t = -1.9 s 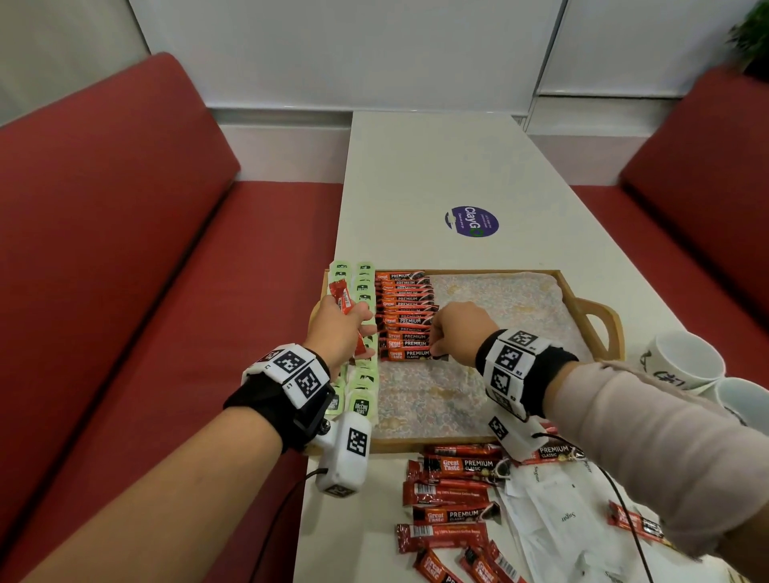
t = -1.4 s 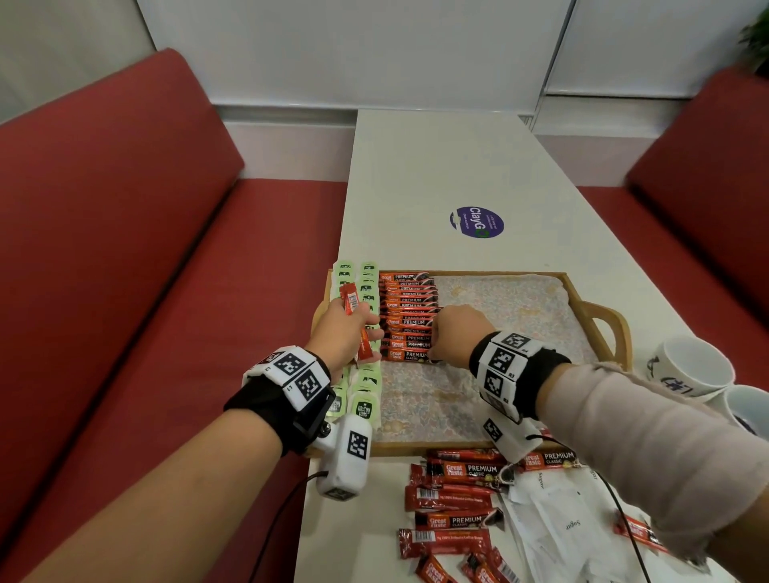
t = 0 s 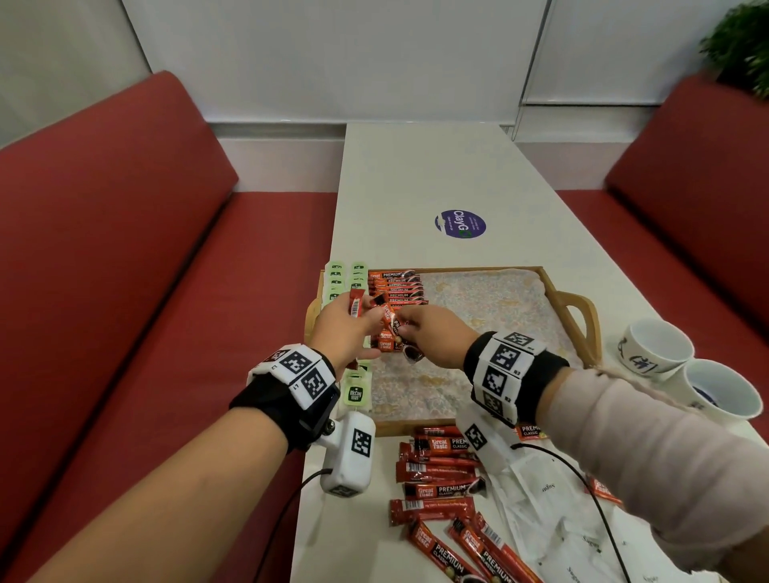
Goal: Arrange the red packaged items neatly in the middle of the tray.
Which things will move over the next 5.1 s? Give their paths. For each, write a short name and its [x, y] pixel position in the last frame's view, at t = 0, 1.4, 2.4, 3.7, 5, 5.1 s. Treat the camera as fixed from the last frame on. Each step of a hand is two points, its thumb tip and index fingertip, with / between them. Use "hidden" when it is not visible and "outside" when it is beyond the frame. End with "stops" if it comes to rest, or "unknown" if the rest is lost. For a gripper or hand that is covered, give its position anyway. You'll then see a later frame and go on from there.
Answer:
red coffee stick sachet: [357, 317] hidden [376, 313] [404, 358] [405, 371] [405, 371]
red coffee stick sachet: [398, 331] [394, 353] [403, 353] stops
left hand: [380, 306]/[375, 303] [355, 283]/[361, 299] [362, 291]/[377, 295] [386, 352]/[384, 350] [418, 460]/[413, 439] [418, 467]/[411, 443]
right hand: [399, 326]/[391, 336] [402, 341]/[406, 334] [388, 336]/[401, 328] [428, 354]/[432, 351] [448, 448]/[448, 413] [452, 449]/[448, 415]

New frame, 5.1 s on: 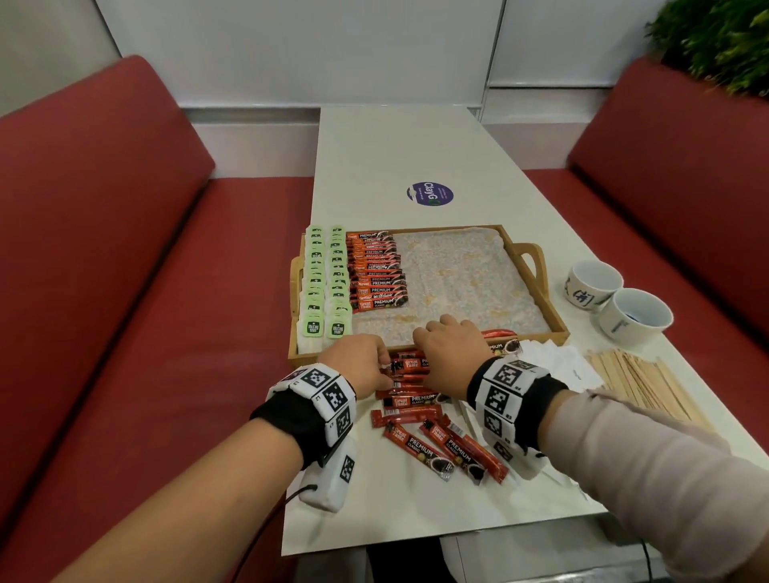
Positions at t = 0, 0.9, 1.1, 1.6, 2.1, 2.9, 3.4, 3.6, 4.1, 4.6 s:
bunch of red coffee sachets: [407, 364] [399, 377] [398, 378] [389, 379] [385, 377] [377, 306] [377, 283] [362, 278] [331, 270] [325, 264]
left hand: [393, 382]/[387, 364] [385, 394]/[382, 369] [381, 391]/[380, 373] [369, 380]/[374, 381] [369, 376]/[370, 374] [386, 299]/[393, 303] [382, 273]/[395, 272] [361, 258]/[382, 264] [329, 248]/[339, 253] [325, 244]/[335, 248]
right hand: [421, 365]/[417, 340] [415, 374]/[412, 362] [412, 376]/[408, 361] [405, 363]/[398, 354] [401, 366]/[393, 357] [372, 317]/[378, 295] [378, 291]/[389, 269] [379, 275]/[386, 258] [384, 284]/[390, 282] [382, 304]/[378, 300]

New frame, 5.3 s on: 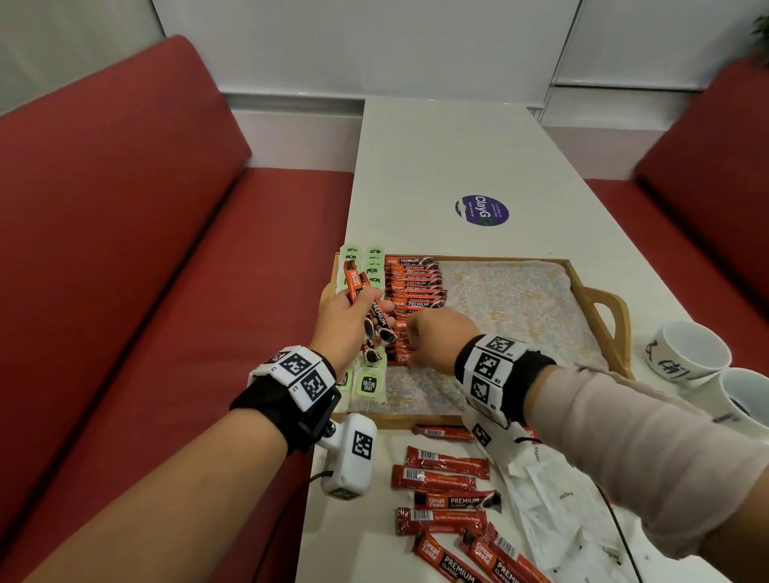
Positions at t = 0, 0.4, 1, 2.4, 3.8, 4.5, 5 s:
bunch of red coffee sachets: [367, 311] [367, 314] [370, 321] [358, 322] hidden [372, 352] [411, 355]
left hand: [373, 286]/[385, 292] [373, 287]/[384, 292] [383, 294]/[396, 298] [374, 295]/[377, 308] [348, 299]/[379, 311] [368, 303]/[378, 308] [392, 338]/[394, 329]
right hand: [411, 358]/[417, 348] [415, 340]/[412, 337] [418, 323]/[426, 324] [419, 359]/[428, 338] [443, 367]/[443, 363] [426, 347]/[426, 347] [420, 355]/[425, 354]

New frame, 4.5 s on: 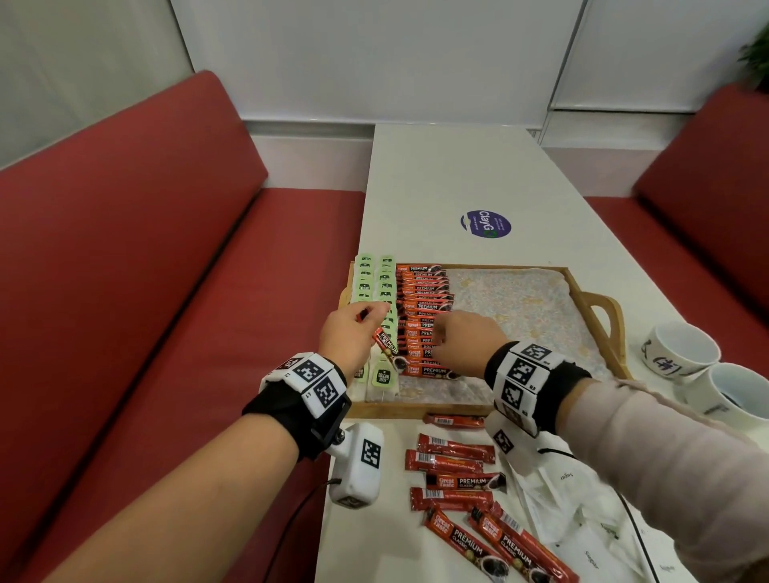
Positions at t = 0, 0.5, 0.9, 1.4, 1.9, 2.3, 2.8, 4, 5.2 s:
bunch of red coffee sachets: [387, 345] [421, 348] [426, 377] [425, 377] [432, 379] stops
bunch of red coffee sachets: [502, 546] [502, 546] [502, 546] [502, 546] [502, 546] [502, 546] [476, 533] [461, 487] [408, 346]
left hand: [384, 301]/[393, 306] [405, 332]/[407, 324] [401, 351]/[409, 343] [405, 357]/[412, 347] [416, 387]/[421, 377] [445, 479]/[451, 465] [458, 538]/[458, 487] [445, 507]/[439, 480] [420, 343]/[427, 340]
right hand: [436, 342]/[436, 342] [430, 348]/[435, 347] [450, 378]/[451, 372] [441, 373]/[448, 358] [449, 384]/[455, 379] [483, 506]/[509, 489] [480, 578]/[507, 520] [486, 469]/[492, 465] [443, 329]/[452, 335]

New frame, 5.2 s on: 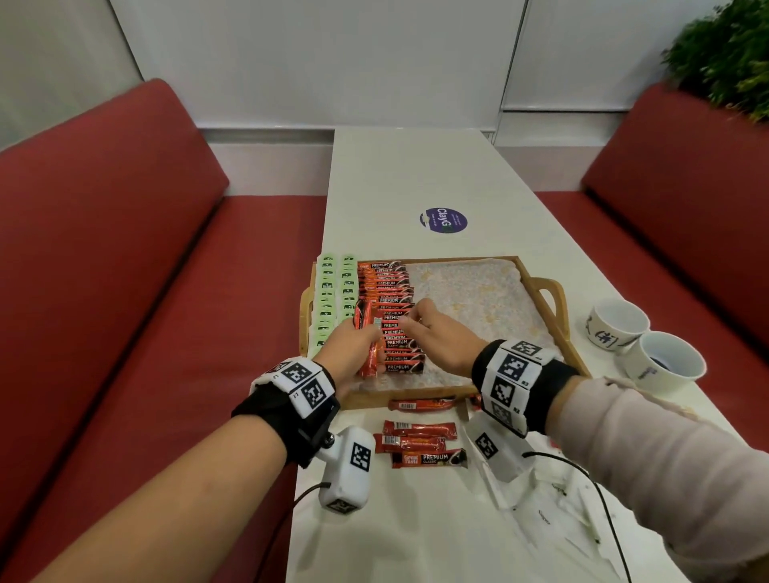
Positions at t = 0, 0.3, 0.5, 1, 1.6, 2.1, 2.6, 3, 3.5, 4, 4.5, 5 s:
bunch of red coffee sachets: [367, 337] [372, 326] [372, 328] [359, 329] [368, 345] [378, 341] [381, 343] [386, 333] [358, 332] [350, 338] [348, 347] [358, 313]
red coffee stick sachet: [504, 379] [504, 379] [504, 379] [504, 379] [504, 379] [504, 379] [464, 369] [427, 360] [395, 355] [390, 380] [397, 382] [397, 382]
red coffee stick sachet: hidden hidden [400, 348] [392, 366] [393, 375] stops
left hand: [378, 333]/[385, 329] [392, 330]/[386, 328] [389, 345]/[383, 336] [376, 346]/[366, 339] [382, 364]/[374, 352] [394, 362]/[385, 352] [396, 365]/[388, 356] [407, 349]/[397, 338] [376, 347]/[368, 338] [371, 354]/[358, 348] [367, 333]/[368, 341] [376, 308]/[380, 320]
right hand: [398, 317]/[407, 323] [407, 352]/[398, 333] [400, 365]/[397, 339] [418, 367]/[410, 359] [406, 367]/[403, 364] [472, 355]/[465, 361] [481, 363]/[475, 370] [417, 353]/[413, 343] [401, 351]/[399, 348] [409, 372]/[405, 370] [396, 355]/[400, 346] [388, 329]/[387, 320]

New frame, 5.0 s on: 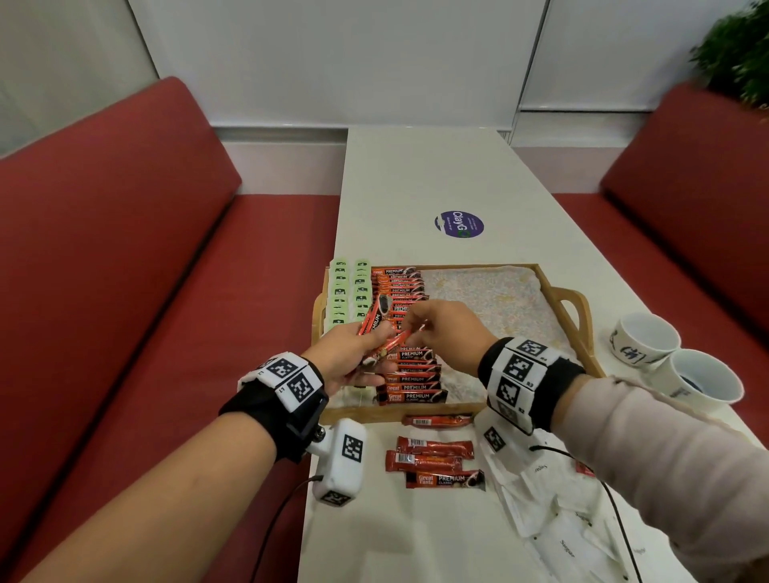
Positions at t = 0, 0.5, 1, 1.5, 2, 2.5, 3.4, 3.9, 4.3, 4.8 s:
bunch of red coffee sachets: [374, 325] [356, 282] [379, 256] [352, 248] [350, 253] [363, 261] [349, 249] [347, 254] [353, 267] [356, 268]
red coffee stick sachet: [389, 345] [391, 311] [396, 260] [393, 265] stops
red coffee stick sachet: hidden hidden hidden hidden hidden hidden [389, 271] [393, 287] [394, 287] [398, 295]
left hand: [392, 320]/[396, 332] [374, 287]/[374, 291] [391, 269]/[393, 262] [368, 256]/[365, 252] [372, 257]/[366, 262] [365, 249]/[377, 257] [356, 239]/[364, 241] [350, 244]/[355, 244] [360, 249]/[364, 252] [368, 267]/[365, 268]
right hand: [404, 341]/[403, 332] [420, 308]/[416, 309] [396, 244]/[408, 236] [408, 264]/[396, 263] [404, 274]/[394, 276] [386, 246]/[386, 245] [399, 267]/[392, 268] [403, 281]/[398, 282] [409, 273]/[405, 271] [421, 285]/[423, 284]

